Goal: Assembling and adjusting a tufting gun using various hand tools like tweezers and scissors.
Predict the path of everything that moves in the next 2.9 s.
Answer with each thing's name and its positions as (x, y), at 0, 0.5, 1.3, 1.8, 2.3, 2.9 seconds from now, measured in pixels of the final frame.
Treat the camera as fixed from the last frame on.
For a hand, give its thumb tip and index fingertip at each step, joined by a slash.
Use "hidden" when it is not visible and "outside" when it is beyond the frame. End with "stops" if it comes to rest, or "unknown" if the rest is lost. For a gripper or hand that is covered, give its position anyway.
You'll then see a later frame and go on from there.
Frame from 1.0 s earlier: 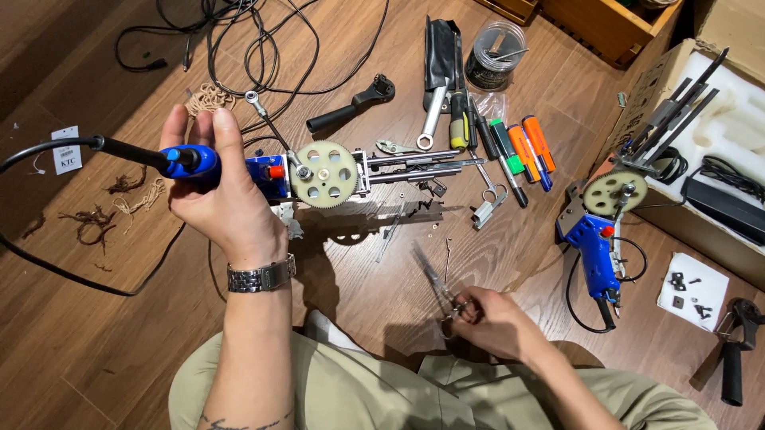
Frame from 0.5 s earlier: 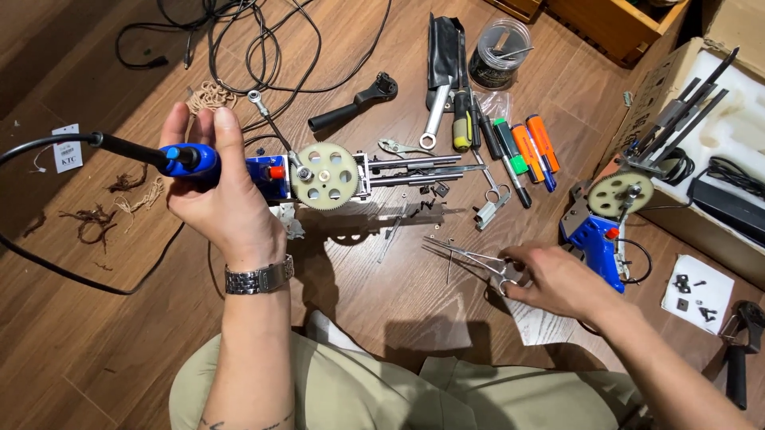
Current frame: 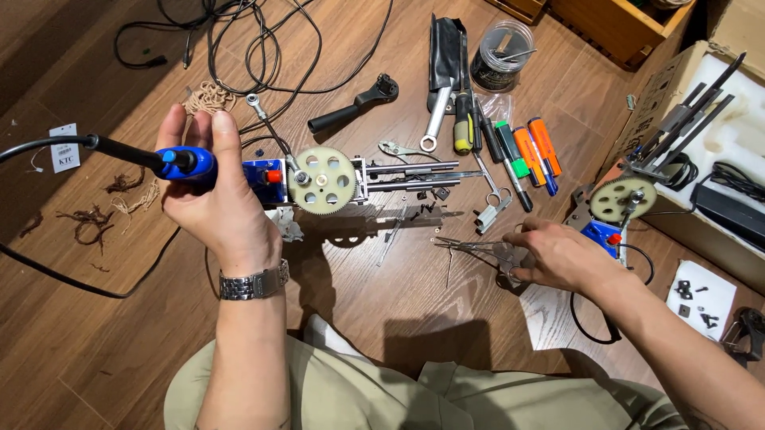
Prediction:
steel scissor-handled forceps: (480, 250) (479, 247) (540, 205) stops
right hand: (512, 276)/(503, 238) (511, 266)/(501, 241) (597, 240)/(574, 187) (589, 243)/(568, 189) stops

